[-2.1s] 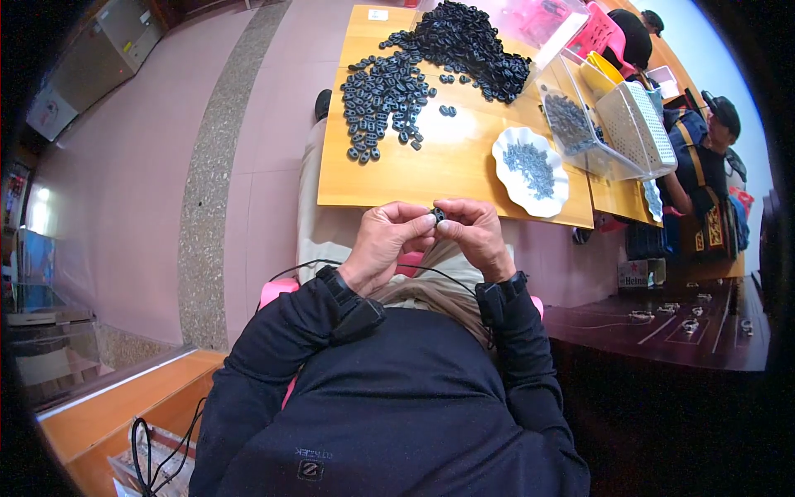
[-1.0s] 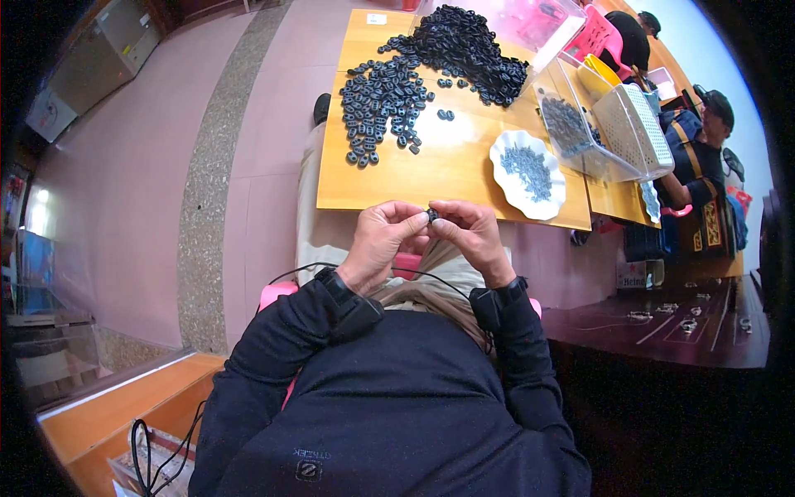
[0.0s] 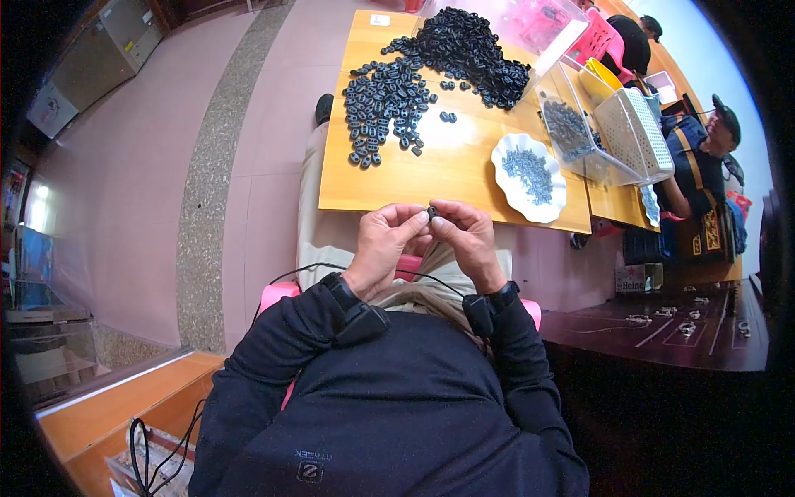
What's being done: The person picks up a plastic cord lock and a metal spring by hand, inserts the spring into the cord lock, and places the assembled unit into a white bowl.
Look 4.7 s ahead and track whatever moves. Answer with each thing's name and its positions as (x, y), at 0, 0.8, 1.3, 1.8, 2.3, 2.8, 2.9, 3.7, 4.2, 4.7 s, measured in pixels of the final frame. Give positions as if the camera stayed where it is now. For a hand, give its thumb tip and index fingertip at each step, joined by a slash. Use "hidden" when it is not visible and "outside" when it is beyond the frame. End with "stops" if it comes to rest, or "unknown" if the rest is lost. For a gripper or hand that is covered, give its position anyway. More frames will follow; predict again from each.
black plastic cord lock: (431, 211) (435, 208) (434, 214) (436, 218) (443, 217) (545, 183) (557, 188) (601, 197) (646, 139) hidden
right hand: (436, 222)/(431, 205) (442, 218)/(433, 201) (442, 224)/(434, 206) (443, 228)/(434, 211) (453, 223)/(444, 208) (539, 190)/(540, 178) (550, 190)/(554, 179) (598, 202)/(602, 195) (638, 141)/(639, 134) (552, 137)/(550, 129)

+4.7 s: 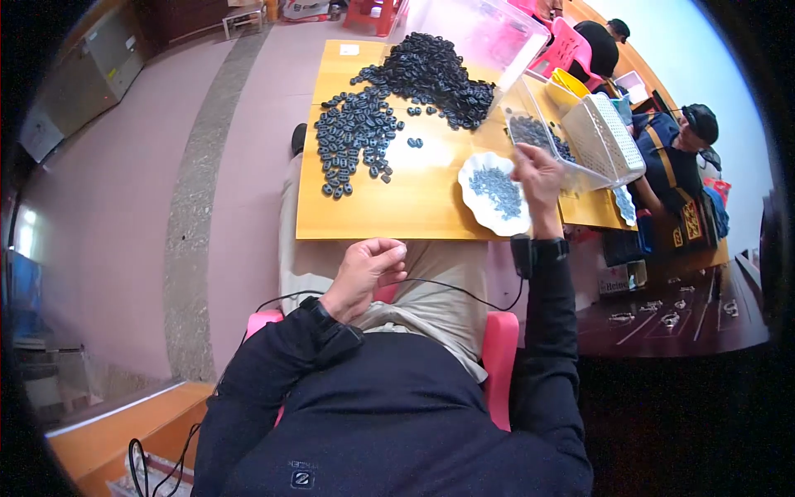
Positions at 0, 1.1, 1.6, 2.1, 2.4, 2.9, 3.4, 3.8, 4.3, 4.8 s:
small black cord lock plunger: hidden (388, 175) (396, 204) (394, 233) (397, 236) (401, 241) stops
left hand: (399, 248)/(401, 250) (396, 242)/(397, 243) (386, 232)/(389, 232) (387, 234)/(392, 233) (388, 237)/(395, 240) (392, 239)/(398, 246) (394, 243)/(399, 250) (394, 242)/(399, 248) (398, 245)/(401, 246) (401, 251)/(401, 247)
right hand: (514, 152)/(512, 145) (392, 179)/(397, 177) (402, 207)/(405, 209) (399, 241)/(396, 233) (401, 246)/(400, 236) (404, 251)/(405, 242) (500, 205)/(501, 200) (496, 200)/(495, 198) (496, 198)/(498, 199) (490, 200)/(491, 199)

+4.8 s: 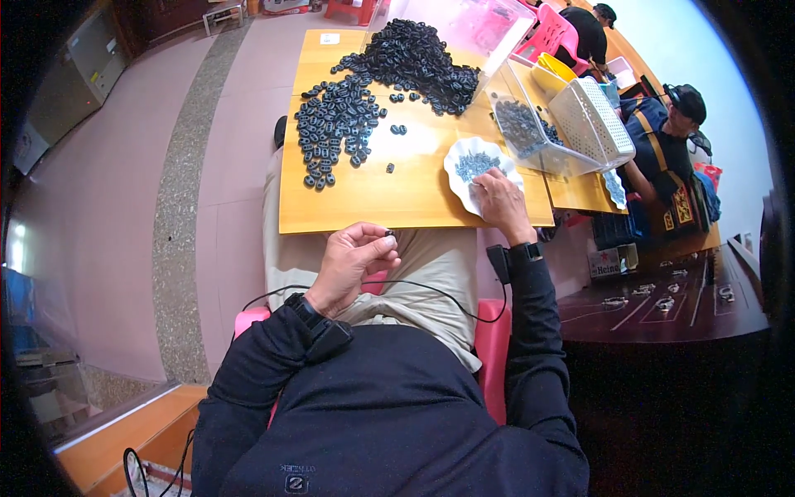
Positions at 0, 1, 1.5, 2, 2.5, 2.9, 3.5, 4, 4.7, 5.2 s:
small black cord lock plunger: (389, 234) (393, 235) (396, 238) (394, 238) (400, 245) (403, 251) (400, 244) stops
small metal spring: hidden (490, 171) (402, 239) (396, 242) (398, 242) (400, 241) (402, 241) (399, 240) (397, 241) hidden
left hand: (389, 240)/(388, 236) (392, 243)/(390, 238) (392, 245)/(392, 238) (386, 238)/(389, 234) (394, 246)/(402, 245) (394, 244)/(402, 249) (393, 243)/(400, 243) (388, 240)/(392, 234) stops
right hand: (479, 186)/(480, 185) (490, 174)/(490, 171) (409, 241)/(408, 238) (399, 245)/(398, 240) (405, 247)/(403, 244) (407, 252)/(404, 248) (407, 242)/(404, 241) (407, 239)/(402, 239) (404, 242)/(401, 241) (405, 247)/(404, 245)

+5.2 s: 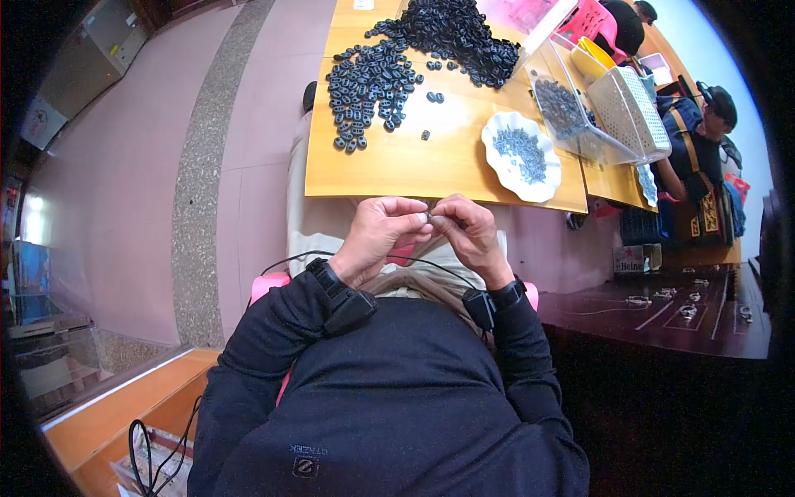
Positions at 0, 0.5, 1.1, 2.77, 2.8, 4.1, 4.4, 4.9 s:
small black cord lock plunger: (427, 215) (428, 216) (430, 212) (408, 192) (408, 192) (391, 177) (396, 179) (403, 187)
small metal spring: hidden hidden (431, 214) (414, 197) (413, 196) hidden hidden (408, 192)
black plastic cord lock: (389, 125) (389, 125) (389, 125) (389, 125) (389, 125) (415, 165) (425, 170) (423, 183)
left hand: (421, 215)/(424, 209) (424, 219)/(426, 212) (423, 214)/(426, 208) (406, 196)/(407, 191) (404, 195)/(405, 189) (384, 180)/(386, 173) (388, 183)/(391, 175) (395, 189)/(398, 182)
right hand: (437, 218)/(436, 216) (435, 220)/(434, 217) (440, 214)/(434, 212) (436, 173)/(432, 172) (431, 168)/(428, 165) (418, 169)/(419, 158) (428, 179)/(423, 164) (427, 191)/(422, 174)

